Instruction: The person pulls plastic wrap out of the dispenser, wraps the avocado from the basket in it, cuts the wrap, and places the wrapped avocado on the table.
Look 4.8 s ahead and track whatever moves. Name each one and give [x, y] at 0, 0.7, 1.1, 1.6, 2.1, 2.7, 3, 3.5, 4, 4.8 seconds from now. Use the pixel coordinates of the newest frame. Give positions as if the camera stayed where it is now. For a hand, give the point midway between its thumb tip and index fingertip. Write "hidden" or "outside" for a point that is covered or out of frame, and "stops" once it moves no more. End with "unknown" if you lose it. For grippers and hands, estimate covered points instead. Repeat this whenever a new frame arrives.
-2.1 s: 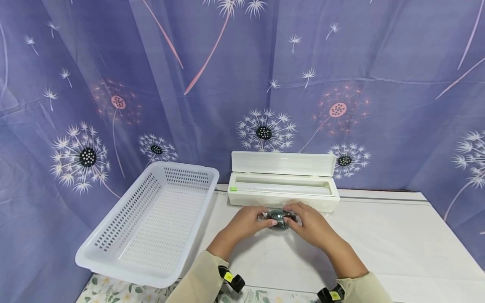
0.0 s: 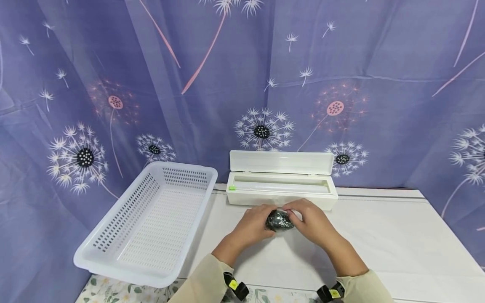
left hand: [279, 221] [286, 221] [287, 218] [287, 217] [288, 214] [288, 220] [287, 217] [286, 216] [289, 217] [277, 201]
right hand: [287, 211] [281, 207] [284, 208] [290, 203] [292, 201] [294, 209] [293, 204] [290, 204] [289, 204] [284, 204]

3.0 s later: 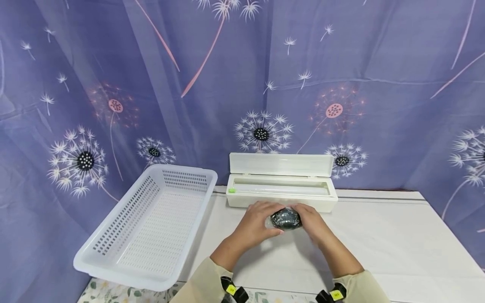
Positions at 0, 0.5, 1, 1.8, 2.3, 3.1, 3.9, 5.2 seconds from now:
dark avocado in plastic wrap: [286, 219] [282, 219] [281, 219] [274, 220] [274, 222] [277, 223] [278, 228] [279, 230]
left hand: [287, 220] [285, 218] [288, 219] [277, 203] [280, 206] [281, 207] [281, 216] [282, 225]
right hand: [293, 206] [290, 206] [289, 206] [283, 206] [281, 207] [281, 210] [282, 215] [284, 218]

